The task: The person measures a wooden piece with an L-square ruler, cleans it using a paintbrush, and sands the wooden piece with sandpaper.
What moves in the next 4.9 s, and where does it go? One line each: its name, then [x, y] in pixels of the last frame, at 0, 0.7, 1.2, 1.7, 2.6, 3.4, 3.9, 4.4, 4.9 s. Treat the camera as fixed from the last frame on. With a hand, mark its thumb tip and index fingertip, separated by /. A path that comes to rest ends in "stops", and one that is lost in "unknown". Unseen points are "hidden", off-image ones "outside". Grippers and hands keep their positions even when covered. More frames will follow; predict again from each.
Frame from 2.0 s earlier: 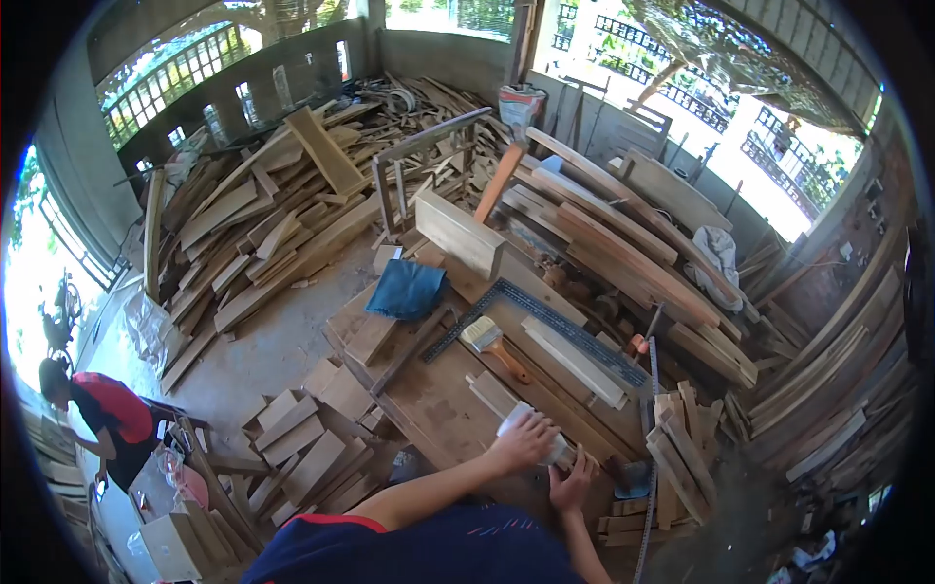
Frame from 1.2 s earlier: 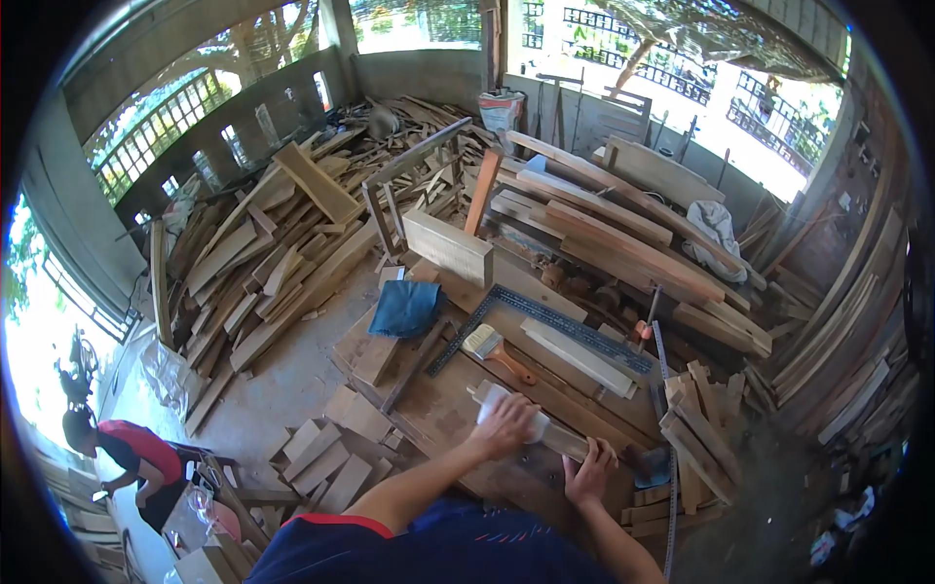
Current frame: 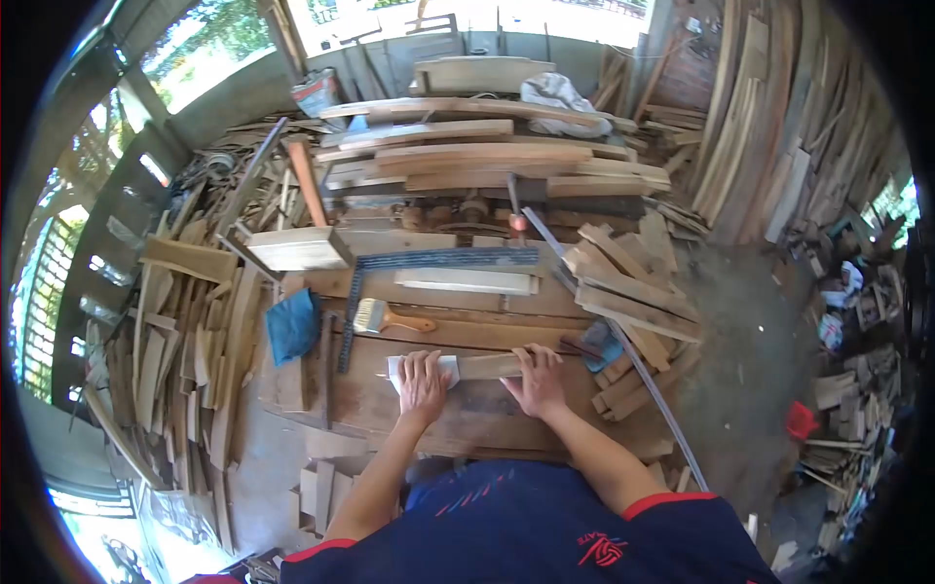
wooden piece with tenon ends: [475, 368] [471, 368] [473, 368] [476, 380] [456, 382] [501, 379] [452, 393] [462, 391] [473, 391]
white folded sandpaper: [424, 372] [407, 374] [414, 372] [423, 388] [389, 397] [450, 396] [486, 388] [506, 377] [531, 377]
left hand: [450, 376]/[438, 351] [432, 376]/[422, 356] [440, 378]/[430, 354] [453, 402]/[446, 372] [425, 403]/[406, 374] [437, 391]/[425, 358] [445, 405]/[429, 379] stops
right hand: [505, 380]/[516, 348] [506, 381]/[518, 351] [505, 382]/[515, 351] [506, 392]/[516, 363] [511, 388]/[518, 367] [465, 415]/[449, 394] [490, 395]/[485, 367] [503, 395]/[496, 364] [534, 391]/[528, 363]

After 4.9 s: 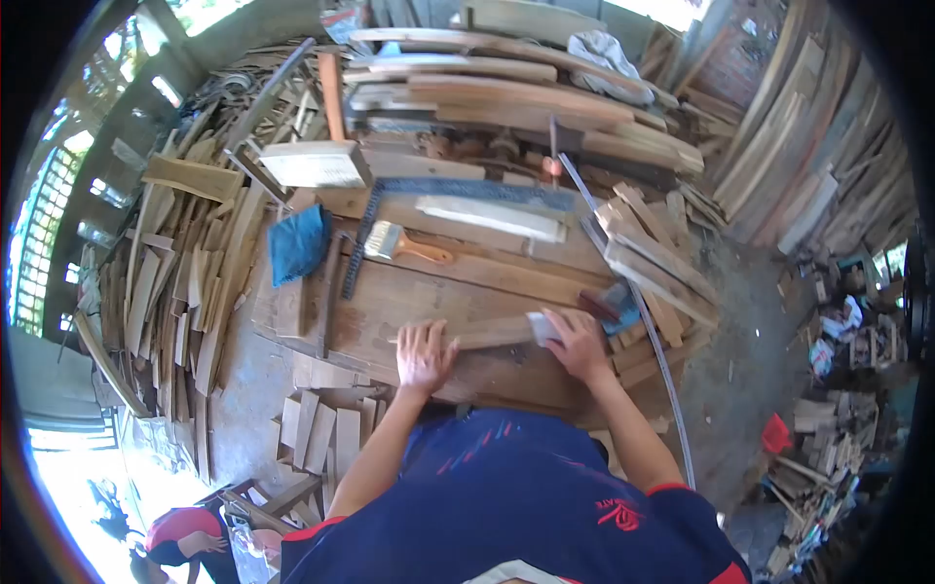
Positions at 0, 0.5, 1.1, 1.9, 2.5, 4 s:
wooden piece with tenon ends: [488, 333] [469, 339] [447, 315] stops
white folded sandpaper: [546, 327] [587, 332] [581, 315] stops
black metal L-square ruler: [459, 187] [459, 187] [459, 187] [472, 134] [457, 307] [447, 309]
left hand: [456, 343]/[443, 321] [460, 362]/[442, 326] [437, 338]/[405, 305] [422, 346]/[393, 315] [375, 338]/[349, 297] [396, 312]/[387, 278]
right hand: [548, 343]/[547, 312] [581, 316]/[592, 301] [485, 215]/[476, 182] [555, 204]/[549, 168] [531, 325]/[522, 299] [508, 318]/[518, 291]

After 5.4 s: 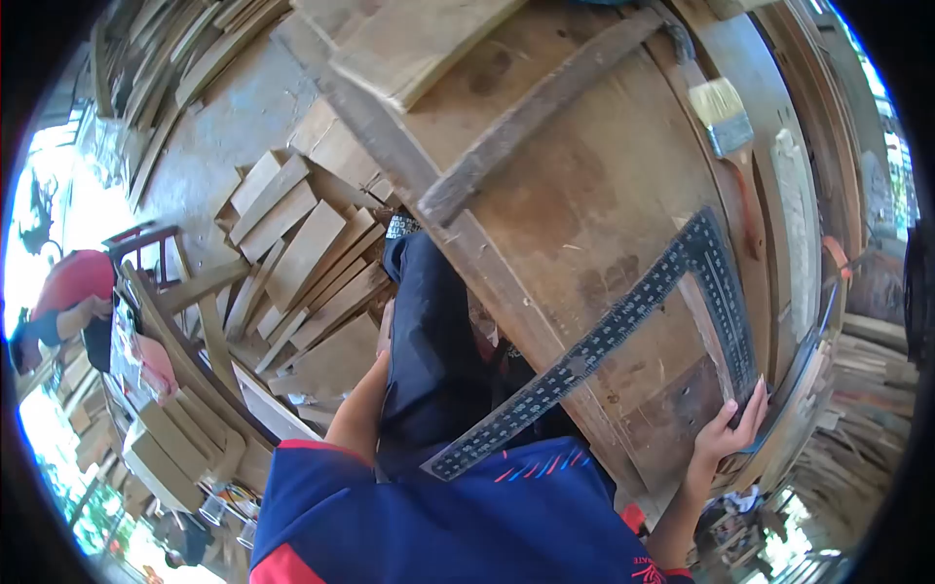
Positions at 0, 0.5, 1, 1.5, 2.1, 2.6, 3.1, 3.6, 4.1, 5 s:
wooden piece with tenon ends: [707, 330] [725, 350] [726, 388] [725, 385] [784, 413] hidden hidden hidden hidden hidden
black metal L-square ruler: [726, 292] [659, 250] [726, 309] [728, 306] [800, 305] hidden hidden hidden hidden hidden
left hand: [422, 319]/[425, 317] [254, 191]/[263, 169] [700, 330]/[746, 280] [710, 337]/[748, 302] [788, 351]/[856, 334] unknown
right hand: [736, 398]/[762, 378] [731, 397]/[763, 383] [731, 410]/[757, 394] [727, 407]/[752, 386] [780, 423]/[819, 425] unknown

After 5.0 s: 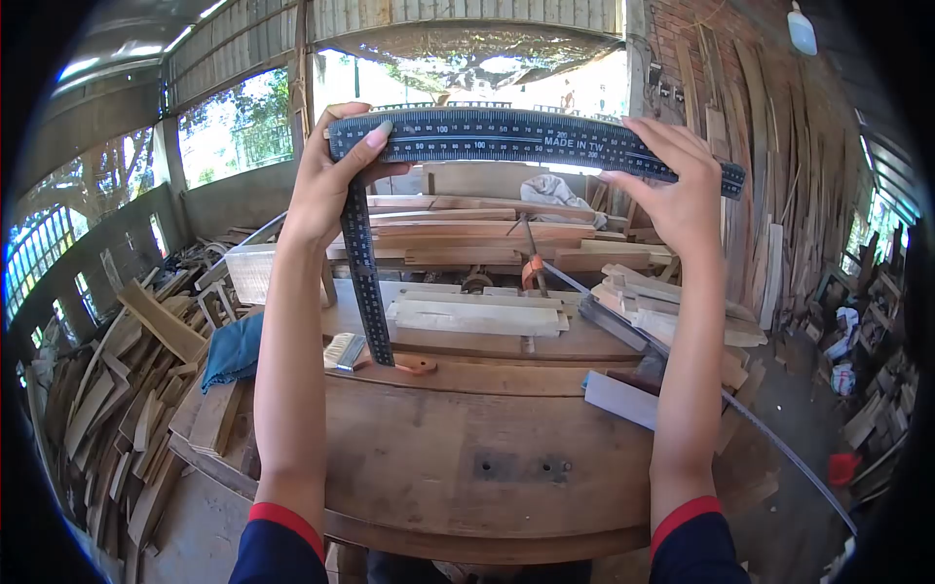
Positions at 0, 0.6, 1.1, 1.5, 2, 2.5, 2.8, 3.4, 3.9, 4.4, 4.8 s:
wooden piece with tenon ends: hidden [466, 311] [457, 427] [460, 430] [460, 433] [444, 413] stops
black metal L-square ruler: [497, 134] [452, 276] [450, 407] [452, 421] [450, 415] [358, 331] [297, 181] [282, 247] [292, 262] stops
paintbrush with orange wooden handle: [368, 356] [368, 356] [368, 356] [368, 356] [368, 356] [368, 356] [368, 356] [368, 356] [368, 356] [386, 361] [376, 337]
left hand: [377, 128]/[369, 110] [347, 250]/[347, 252] [366, 388]/[352, 372] [365, 451]/[315, 374] [340, 468]/[311, 417] [245, 398]/[205, 340] [184, 293]/[164, 261] [227, 304]/[226, 315] [231, 317]/[202, 297] [355, 372]/[379, 341] [365, 348]/[370, 332]
right hand: [614, 176]/[625, 120] [549, 319]/[566, 267] [529, 430]/[539, 391] [530, 428]/[537, 388] [528, 431]/[531, 389] [550, 391]/[558, 327] [552, 389]/[557, 335] [547, 402]/[544, 361] [535, 422]/[530, 386] stops

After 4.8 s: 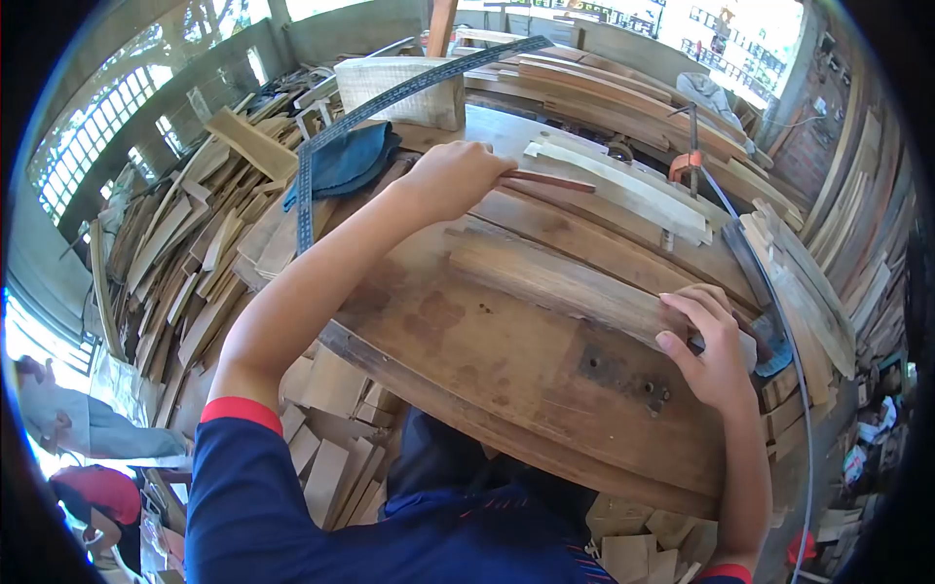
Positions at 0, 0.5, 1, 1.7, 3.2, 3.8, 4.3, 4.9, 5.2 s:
wooden piece with tenon ends: [567, 285] [486, 253] [616, 297] [619, 286] [623, 289] [624, 289] [623, 291] [619, 289] [631, 286]
paintbrush with orange wooden handle: [514, 175] [713, 288] [664, 248] [713, 263] [724, 274] [708, 259] [705, 253] [688, 263] [703, 262]
left hand: [496, 184]/[505, 168] [656, 327]/[685, 260] [618, 329]/[628, 289] [613, 311]/[608, 265] [609, 310]/[607, 265] [608, 309]/[610, 264] [610, 310]/[607, 266] [607, 309]/[617, 265] [617, 301]/[650, 243]
right hand: [661, 339]/[672, 294] [738, 266]/[726, 268] [662, 233]/[668, 257] [713, 242]/[725, 266] [718, 255]/[732, 266] [703, 256]/[714, 271] [706, 256]/[719, 271] [689, 258]/[695, 280] [696, 247]/[709, 271]

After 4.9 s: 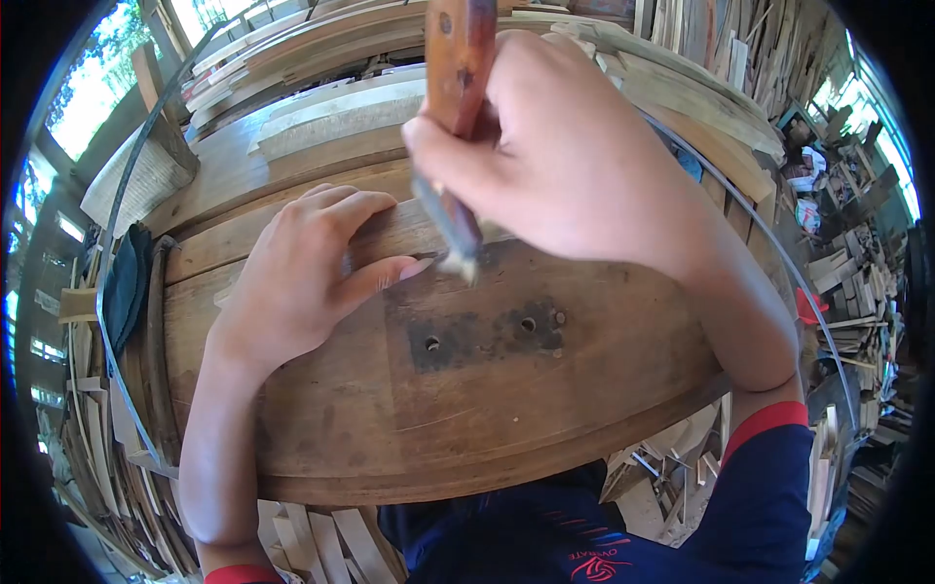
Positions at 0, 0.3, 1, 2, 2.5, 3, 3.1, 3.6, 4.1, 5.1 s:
wooden piece with tenon ends: [402, 234] [402, 225] [374, 236] [419, 223] [372, 193] [371, 206] [370, 207] [220, 266] [399, 192] [430, 215]
paintbrush with orange wooden handle: [456, 139] [492, 121] [310, 170] [328, 182] [266, 136] [269, 132] [285, 138] [447, 162] [556, 139] [598, 98]
left hand: [400, 270]/[383, 205] [401, 254]/[394, 150] [302, 204]/[295, 163] [355, 178]/[356, 159] [289, 146]/[267, 149] [279, 155]/[267, 151] [283, 156]/[269, 155] [418, 216]/[402, 157] [380, 213]/[353, 175] [387, 209]/[367, 200]
right hand: [445, 132]/[484, 155] [463, 108]/[509, 127] [421, 219]/[424, 143] [472, 237]/[502, 196] [442, 171]/[460, 161] [423, 227]/[417, 165] [415, 233]/[410, 158] [364, 197]/[369, 115] [542, 93]/[560, 113] [588, 110]/[619, 119]

